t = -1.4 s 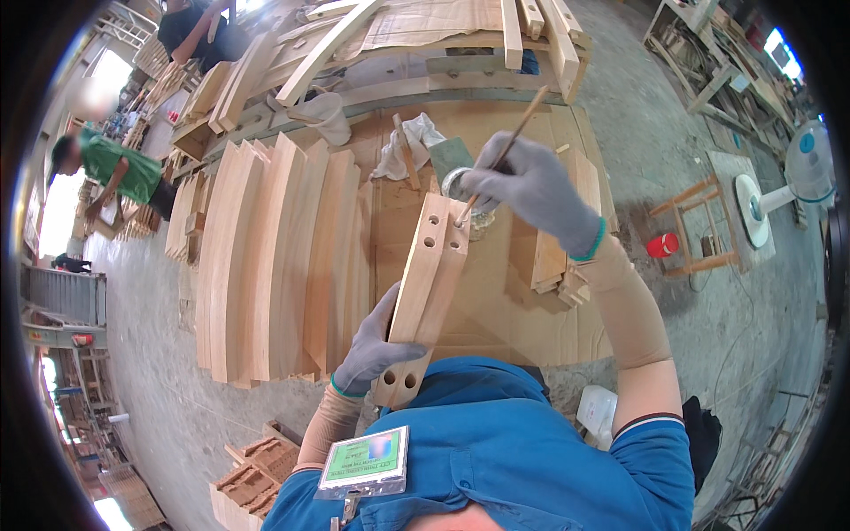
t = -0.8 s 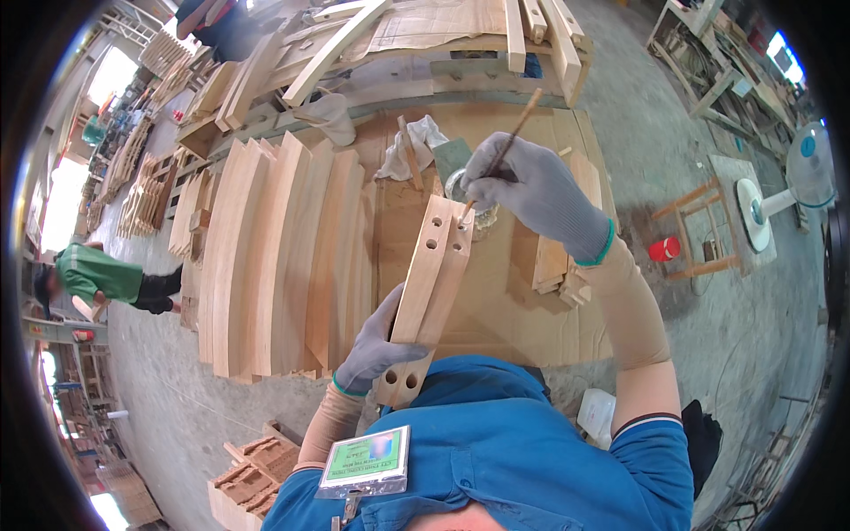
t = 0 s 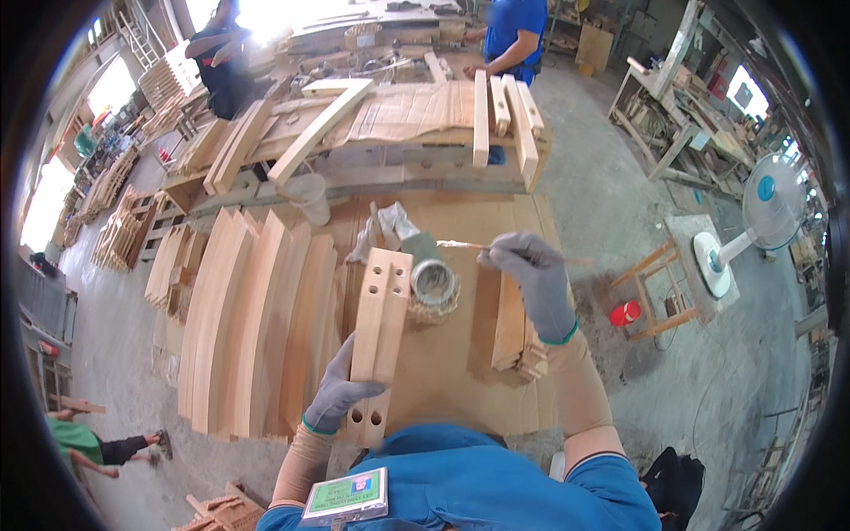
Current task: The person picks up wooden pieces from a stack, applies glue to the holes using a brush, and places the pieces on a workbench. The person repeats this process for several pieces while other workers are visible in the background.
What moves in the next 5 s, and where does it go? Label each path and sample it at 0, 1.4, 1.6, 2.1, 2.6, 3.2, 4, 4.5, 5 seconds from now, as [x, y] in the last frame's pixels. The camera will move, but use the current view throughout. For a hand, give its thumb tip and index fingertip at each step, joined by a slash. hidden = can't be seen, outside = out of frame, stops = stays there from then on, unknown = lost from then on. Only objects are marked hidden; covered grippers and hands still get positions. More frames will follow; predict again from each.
thin glue brush: [511, 252] [447, 106] [441, 104] [424, 98] [456, 97] [487, 152] [544, 281] [531, 348] [532, 355]
short wooden piece with holes: [368, 339] [445, 104] [433, 95] [413, 107] [402, 111] [398, 103] [414, 109] stops
short wooden piece with holes: [390, 341] [452, 92] [448, 88] [437, 93] [442, 93] [454, 103] stops
long curved wooden piece: [220, 325] [220, 325] [220, 325] [220, 325] [220, 325] [220, 325] [220, 325] [220, 325] [232, 302]
left hand: [384, 387]/[377, 330] [348, 208]/[360, 197] [364, 224]/[374, 214] [355, 249]/[363, 241] [357, 225]/[361, 218] [416, 133]/[388, 117] [358, 256]/[316, 214] [207, 415]/[171, 414] [235, 400]/[198, 385]
right hand: [493, 256]/[491, 243] [440, 111]/[453, 99] [434, 119]/[438, 101] [414, 101]/[420, 96] [445, 113]/[454, 103] [469, 151]/[476, 123] [525, 281]/[527, 259] [511, 323]/[508, 302] [514, 329]/[512, 304]

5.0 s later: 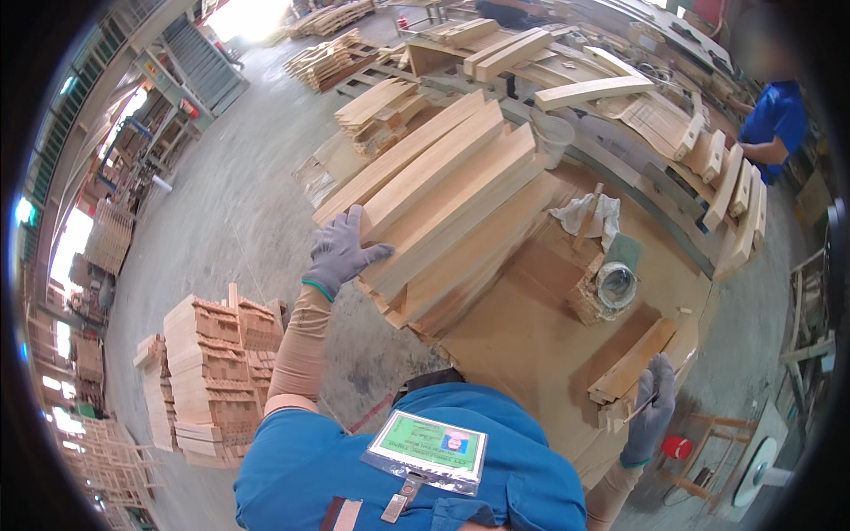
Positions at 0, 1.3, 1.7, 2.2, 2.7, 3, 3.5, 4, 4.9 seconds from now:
thin glue brush: [640, 408] [664, 351] [640, 316] [647, 338] [585, 343] [623, 345] [618, 350] [669, 361] [660, 370]
long curved wooden piece: [429, 170] [552, 247] [578, 272] [579, 284] [574, 285] [574, 282] [561, 267] [516, 325] [520, 337]
left hand: [381, 246]/[353, 209] [590, 220]/[591, 236] [622, 253]/[612, 261] [619, 269]/[606, 269] [618, 269]/[604, 272] [618, 268]/[604, 270] [600, 260]/[592, 255] [525, 338]/[548, 308] [525, 359]/[548, 323]
right hand: [649, 375]/[661, 355] [659, 342]/[660, 343] [631, 306]/[633, 311] [633, 321]/[635, 324] [586, 337]/[594, 332] [616, 336]/[621, 334] [621, 350]/[623, 346] [683, 360]/[672, 369] [652, 367]/[664, 376]

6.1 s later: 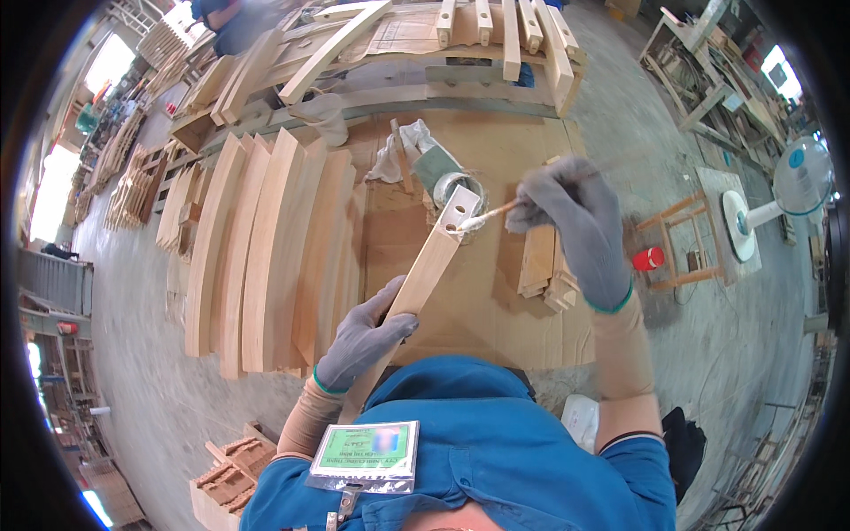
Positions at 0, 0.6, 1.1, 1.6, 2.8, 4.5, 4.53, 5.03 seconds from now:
thin glue brush: [538, 196] [545, 152] [528, 151] [569, 192] [538, 214] [502, 152] [498, 149] [497, 81]
long curved wooden piece: [410, 300] [414, 303] [420, 307] [409, 295] [408, 289] [461, 42] [466, 43] [475, 28]
left hand: [411, 319]/[410, 282] [415, 329]/[409, 286] [415, 336]/[413, 293] [406, 325]/[407, 283] [407, 327]/[409, 276] [417, 58]/[407, 45] [417, 63]/[407, 50] [365, 171]/[364, 158]
right hand: [533, 183]/[541, 193] [509, 154]/[527, 166] [489, 172]/[510, 183] [544, 182]/[550, 189] [515, 218]/[538, 224] [453, 175]/[478, 141] [459, 154]/[479, 126] [468, 63]/[483, 71]

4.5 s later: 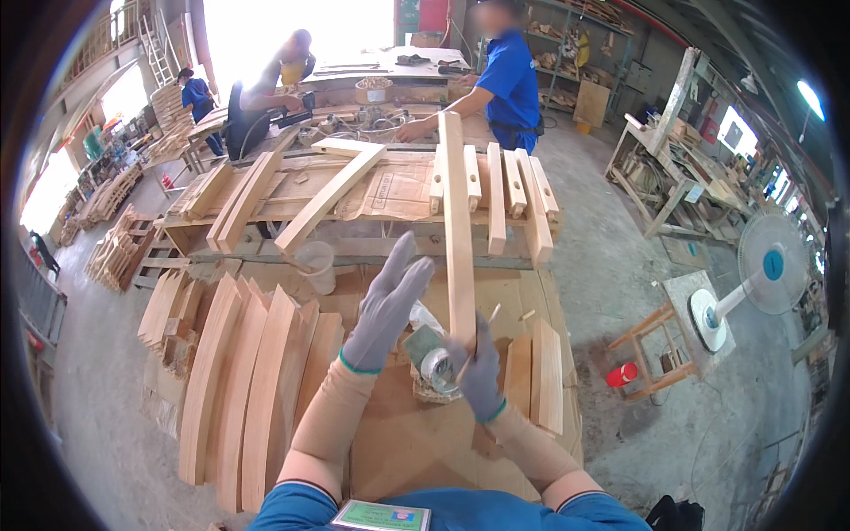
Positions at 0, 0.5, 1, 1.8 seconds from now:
thin glue brush: [481, 339] [477, 251] [507, 304] [560, 409]
long curved wooden piece: [458, 239] [461, 197] [456, 203] [456, 203]
long curved wooden piece: [206, 377] [206, 377] [206, 377] [271, 406]
left hand: [415, 268]/[404, 242] [359, 352]/[356, 333] [308, 409]/[285, 385] [246, 344]/[296, 355]
right hand: [446, 345]/[464, 315] [451, 234]/[464, 239] [515, 331]/[513, 321] [565, 401]/[550, 385]

